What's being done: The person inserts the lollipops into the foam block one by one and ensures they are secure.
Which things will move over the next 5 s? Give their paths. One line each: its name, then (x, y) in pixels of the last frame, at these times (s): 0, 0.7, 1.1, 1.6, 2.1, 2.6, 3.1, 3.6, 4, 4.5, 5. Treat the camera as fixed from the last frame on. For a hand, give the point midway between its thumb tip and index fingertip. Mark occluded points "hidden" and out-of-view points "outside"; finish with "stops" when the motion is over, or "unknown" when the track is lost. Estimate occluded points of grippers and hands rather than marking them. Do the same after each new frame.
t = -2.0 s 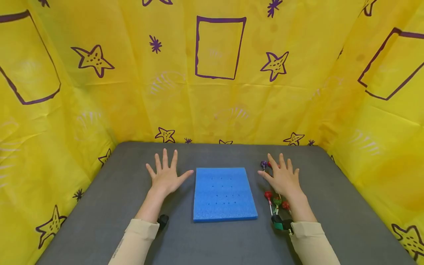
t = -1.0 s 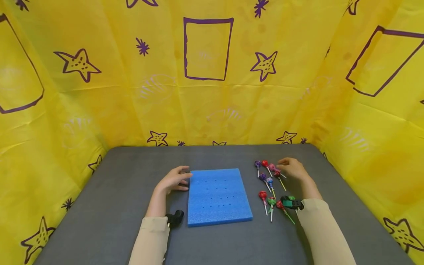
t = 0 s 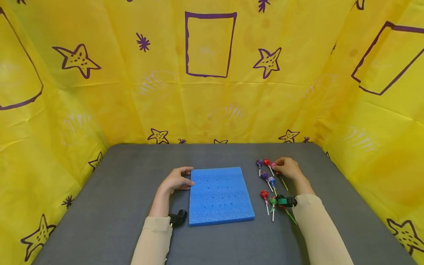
pink lollipop: (274, 166) (276, 157) (268, 150) (236, 160) (231, 167) (232, 167) (229, 169) (228, 171) stops
right hand: (272, 167) (276, 159) (264, 149) (234, 159) (228, 166) (228, 166) (226, 170) (226, 172) (227, 170) (230, 170) (248, 158)

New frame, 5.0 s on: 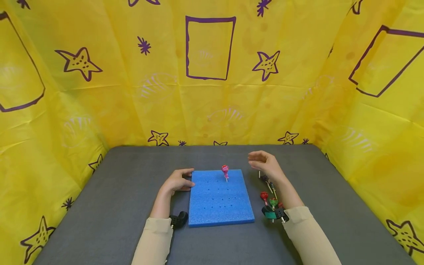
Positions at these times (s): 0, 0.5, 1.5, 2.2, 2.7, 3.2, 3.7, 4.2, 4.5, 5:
red lollipop with white stick: (267, 166) (267, 166) (267, 165) (268, 165) (272, 158) (264, 150) (245, 150) (227, 153) (219, 157) (218, 160)
right hand: (248, 159) (263, 154) (264, 163) (265, 164) (269, 155) (261, 146) (242, 147) (223, 151) (216, 155) (214, 159)

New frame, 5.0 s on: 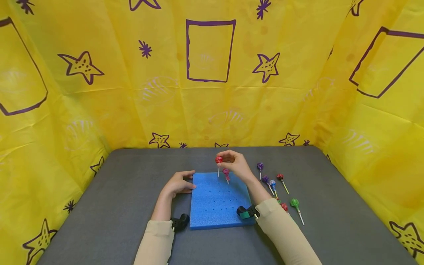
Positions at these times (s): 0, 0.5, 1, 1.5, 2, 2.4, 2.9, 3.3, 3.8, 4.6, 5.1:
red lollipop with white stick: (219, 162) (218, 166) (218, 169) (218, 172) stops
right hand: (215, 161) (215, 166) (214, 169) (215, 172) (215, 173) (215, 172) (219, 164) (232, 154) (250, 148) (258, 163) (258, 165)

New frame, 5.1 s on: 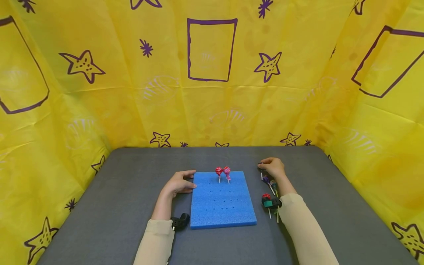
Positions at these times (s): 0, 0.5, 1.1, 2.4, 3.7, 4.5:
purple lollipop: (261, 168) (261, 167) (257, 156) (221, 153) (210, 165) (211, 170)
right hand: (259, 164) (259, 163) (255, 152) (218, 150) (206, 164) (207, 169)

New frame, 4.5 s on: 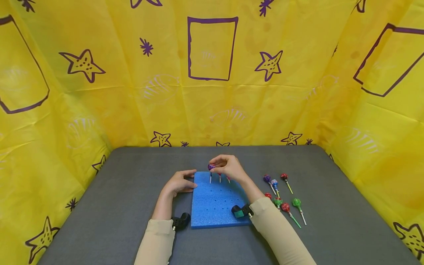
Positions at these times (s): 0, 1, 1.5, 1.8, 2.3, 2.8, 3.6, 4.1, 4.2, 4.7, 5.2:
right hand: (207, 168) (208, 173) (207, 170) (210, 163) (235, 152) (271, 154) (282, 171) (280, 175) (280, 176) (281, 176) (284, 172)

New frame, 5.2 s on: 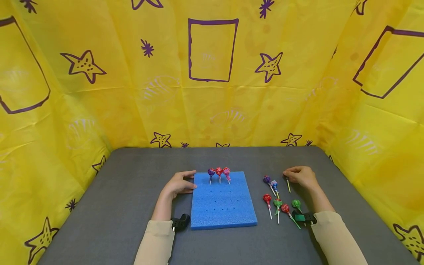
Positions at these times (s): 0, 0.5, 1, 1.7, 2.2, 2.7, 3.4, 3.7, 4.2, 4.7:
dark red lollipop with yellow stick: (287, 177) (284, 172) (277, 165) (257, 167) (246, 171) (237, 176) (233, 178) (233, 178) (232, 180) (232, 182)
right hand: (283, 173) (282, 167) (274, 160) (254, 162) (243, 168) (235, 173) (230, 175) (230, 176) (230, 179) (229, 181)

